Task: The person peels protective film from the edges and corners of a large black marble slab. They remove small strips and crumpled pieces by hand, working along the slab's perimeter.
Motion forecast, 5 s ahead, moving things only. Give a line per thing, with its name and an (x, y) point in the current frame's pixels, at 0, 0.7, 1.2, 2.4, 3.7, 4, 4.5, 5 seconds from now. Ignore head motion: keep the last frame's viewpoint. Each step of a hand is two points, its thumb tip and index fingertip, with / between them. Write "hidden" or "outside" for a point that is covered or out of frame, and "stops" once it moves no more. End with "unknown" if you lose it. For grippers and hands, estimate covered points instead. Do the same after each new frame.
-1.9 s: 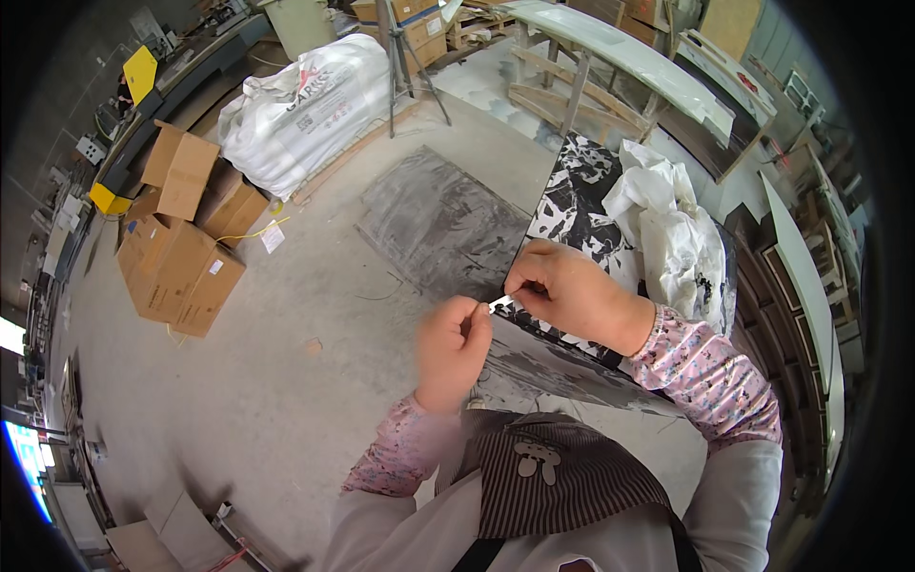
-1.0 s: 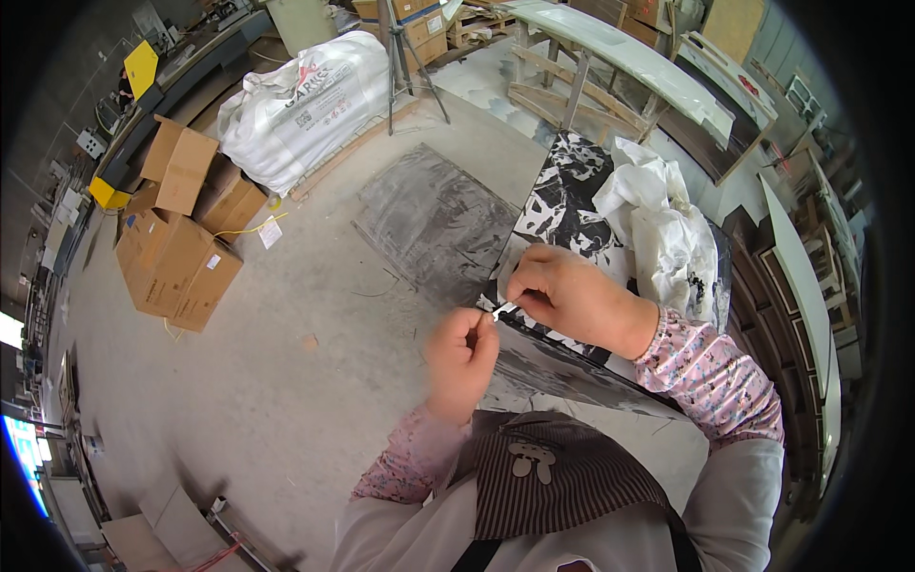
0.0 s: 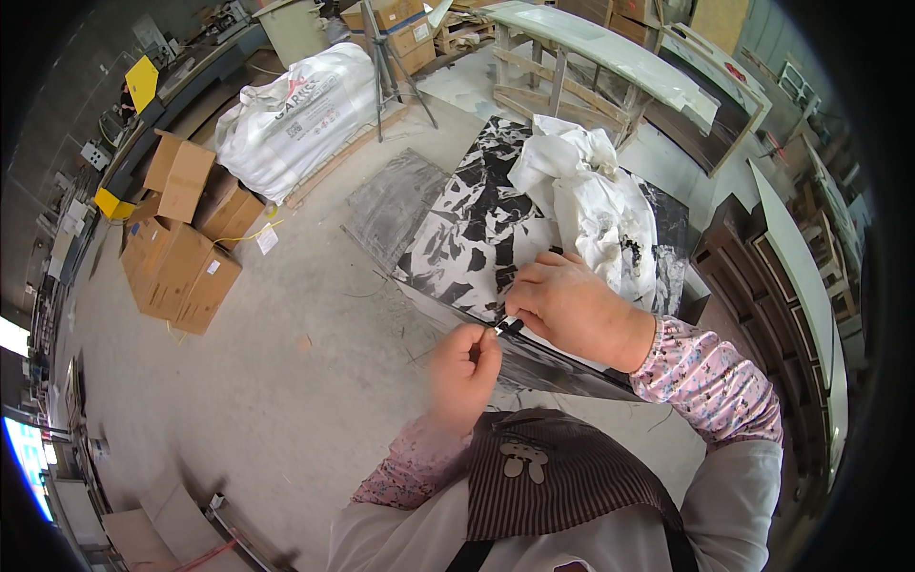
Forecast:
thin metal blade: (505, 325) (561, 354) (595, 373) (670, 280) (631, 226) (598, 210) hidden hidden
stained white cloth: (589, 200) (589, 200) (589, 200) (589, 200) (596, 219) (631, 202) (636, 197) (653, 205)
left hand: (491, 335)/(491, 345) (552, 362)/(551, 370) (586, 383)/(581, 388) (606, 321)/(603, 318) (531, 219)/(532, 213) (565, 222)/(575, 213) (594, 221)/(581, 219) (607, 209)/(602, 214)
right hand: (524, 315)/(520, 311) (590, 343)/(588, 341) (618, 363)/(617, 359) (689, 300)/(687, 289) (637, 250)/(638, 247) (611, 232)/(612, 227) (608, 245)/(609, 246) (618, 248)/(616, 249)

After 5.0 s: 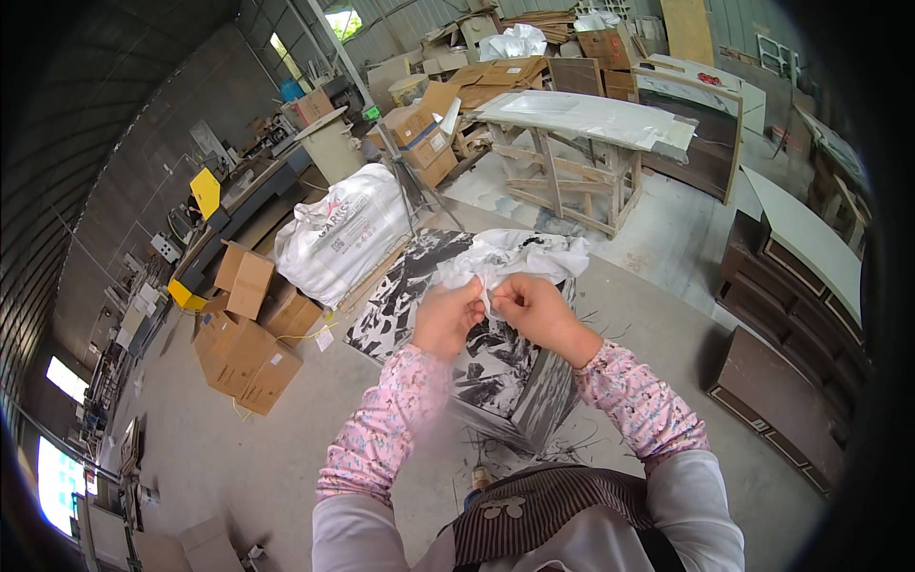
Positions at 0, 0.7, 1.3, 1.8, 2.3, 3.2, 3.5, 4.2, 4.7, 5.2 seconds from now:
thin metal blade: hidden (505, 301) (472, 322) (388, 373) (369, 336) (372, 335) (381, 338) (413, 355) (441, 371) (482, 391)
stained white cloth: (508, 260) (487, 261) (474, 276) stops
left hand: (476, 275)/(478, 280) (456, 276)/(452, 277) (425, 390)/(425, 395) (399, 382)/(388, 378) (379, 342)/(374, 345) (381, 342)/(375, 345) (389, 347)/(382, 348) (419, 364)/(408, 362) (448, 378)/(435, 379) (490, 399)/(477, 396)
right hand: (495, 303)/(501, 304) (523, 321)/(524, 322) (492, 338)/(489, 333) (385, 366)/(376, 363) (363, 327)/(363, 322) (369, 327)/(369, 322) (380, 331)/(378, 325) (414, 346)/(413, 341) (447, 363)/(441, 359) (491, 384)/(482, 384)

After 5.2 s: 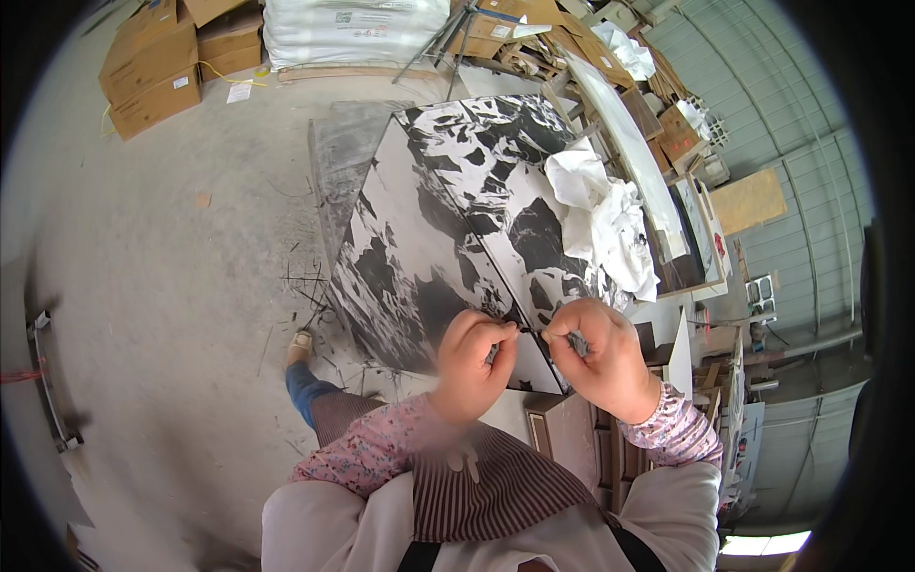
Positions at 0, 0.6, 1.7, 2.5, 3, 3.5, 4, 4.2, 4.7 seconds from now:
thin metal blade: (529, 330) (550, 381) (534, 392) (494, 385) (461, 378) (491, 420) (613, 370) (626, 362) (644, 398)
stained white cloth: (600, 217) (600, 217) (600, 217) (600, 217) (600, 217) (600, 217) (600, 217) (603, 229) (658, 407)
left hand: (509, 336)/(511, 328) (530, 377)/(533, 375) (507, 377)/(526, 374) (469, 377)/(484, 375) (443, 372)/(452, 369) (470, 422)/(477, 421) (552, 157)/(542, 89) (568, 203)/(555, 186) (648, 412)/(656, 398)
right hand: (557, 335)/(560, 333) (575, 391)/(582, 384) (545, 412)/(557, 409) (505, 405)/(514, 407) (475, 393)/(483, 395) (498, 430)/(507, 427) (610, 391)/(614, 394) (618, 389)/(620, 390) (626, 427)/(631, 427)

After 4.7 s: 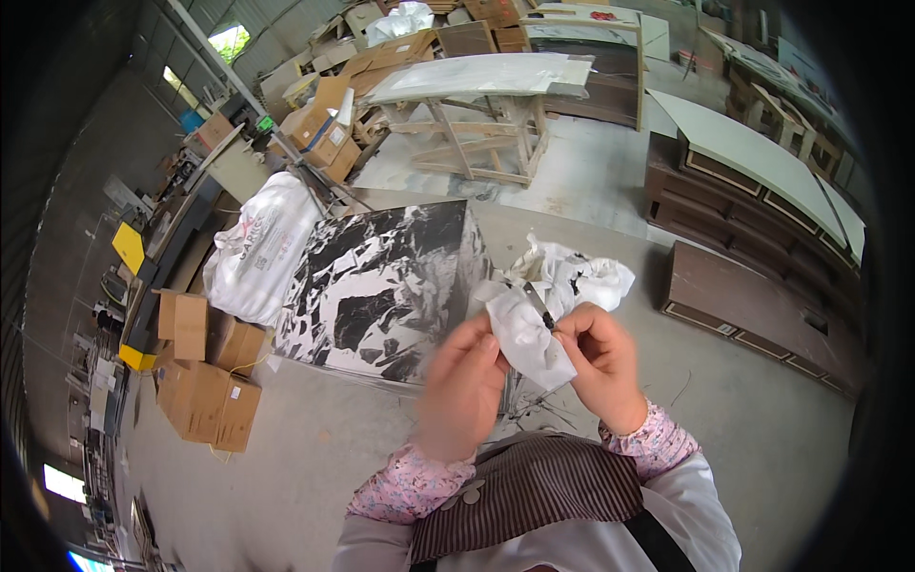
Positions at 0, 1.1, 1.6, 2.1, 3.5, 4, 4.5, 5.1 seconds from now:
thin metal blade: (538, 303) hidden (588, 386) (499, 356) (467, 342) (465, 365) (465, 369) (461, 381)
stained white cloth: (550, 297) (594, 371) (463, 300) (353, 283) stops
left hand: (499, 338)/(515, 308) (566, 387)/(566, 383) (363, 361)/(355, 334) (342, 353)/(321, 329) (439, 343)/(435, 346) (434, 366)/(430, 369) (438, 365)/(433, 372) (438, 375)/(432, 377)
right hand: (553, 340)/(555, 337) (576, 408)/(577, 400) (593, 404)/(596, 400) (525, 373)/(530, 376) (482, 345)/(498, 345) (480, 374)/(497, 372) (482, 378)/(498, 376) (476, 395)/(492, 393)

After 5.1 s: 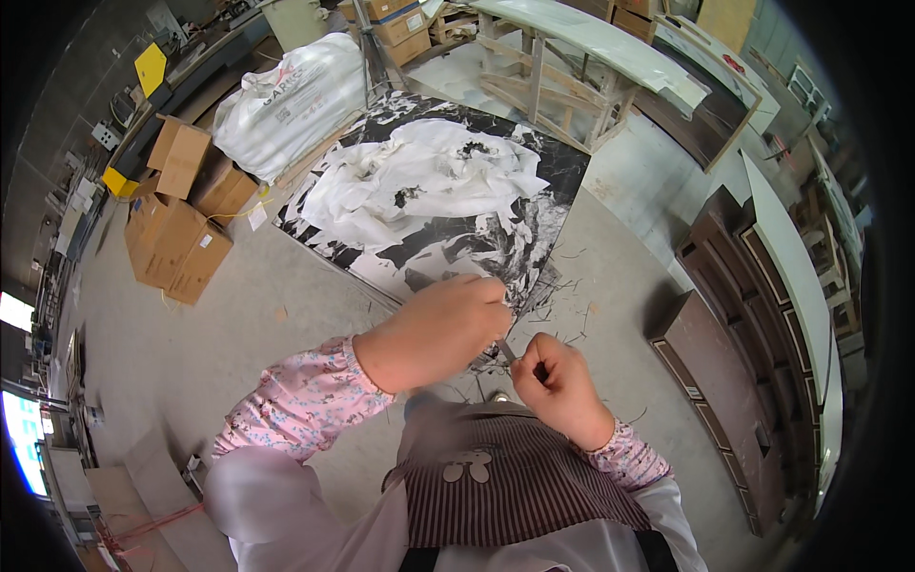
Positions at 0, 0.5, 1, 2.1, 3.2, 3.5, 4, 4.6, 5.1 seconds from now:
thin metal blade: (506, 350) (501, 353) (499, 349) (442, 309) (393, 205) (425, 222) (490, 258) (579, 313) (484, 370)
left hand: (488, 335)/(480, 335) (483, 337)/(479, 336) (481, 334)/(483, 330) (337, 236)/(328, 214) (385, 227)/(393, 238) (379, 226)/(396, 216) (395, 222)/(408, 227) (360, 269)/(363, 268) (423, 387)/(430, 346)
right hand: (510, 369)/(529, 376) (503, 372)/(524, 380) (501, 371)/(516, 381) (435, 355)/(444, 353) (412, 242)/(415, 237) (421, 243)/(426, 239) (406, 254)/(412, 253) (560, 342)/(560, 341) (508, 388)/(512, 380)

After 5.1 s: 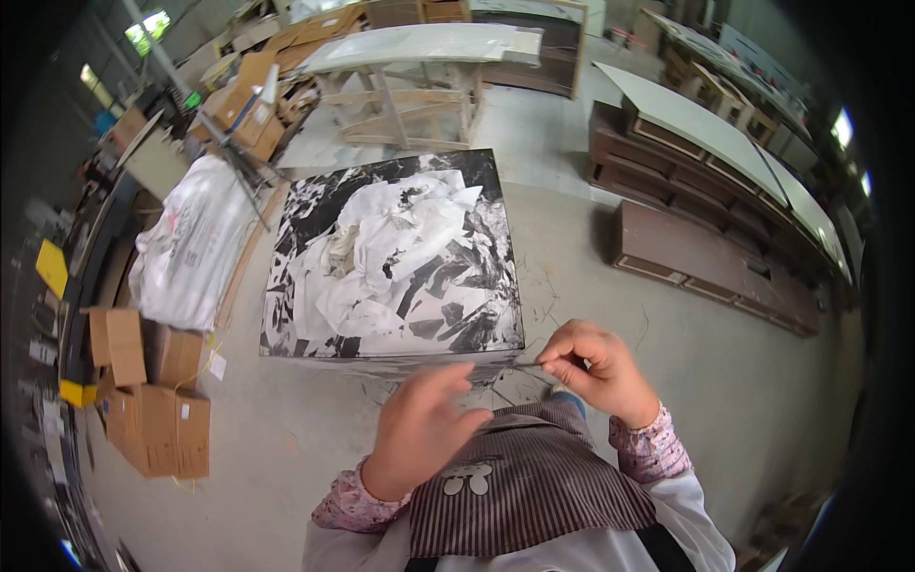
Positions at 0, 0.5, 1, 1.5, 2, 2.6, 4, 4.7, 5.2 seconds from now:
thin metal blade: (518, 366) (560, 340) (529, 339) (491, 300) (492, 341) (494, 363) stops
left hand: (481, 411)/(466, 375) (541, 390)/(536, 390) (514, 340)/(516, 341) (487, 300)/(486, 299) (484, 348)/(491, 344) (485, 384)/(493, 379) stops
right hand: (545, 366)/(544, 359) (581, 336)/(574, 330) (550, 326)/(540, 310) (493, 305)/(493, 298) (489, 341)/(493, 330) (498, 354)/(501, 343) stops

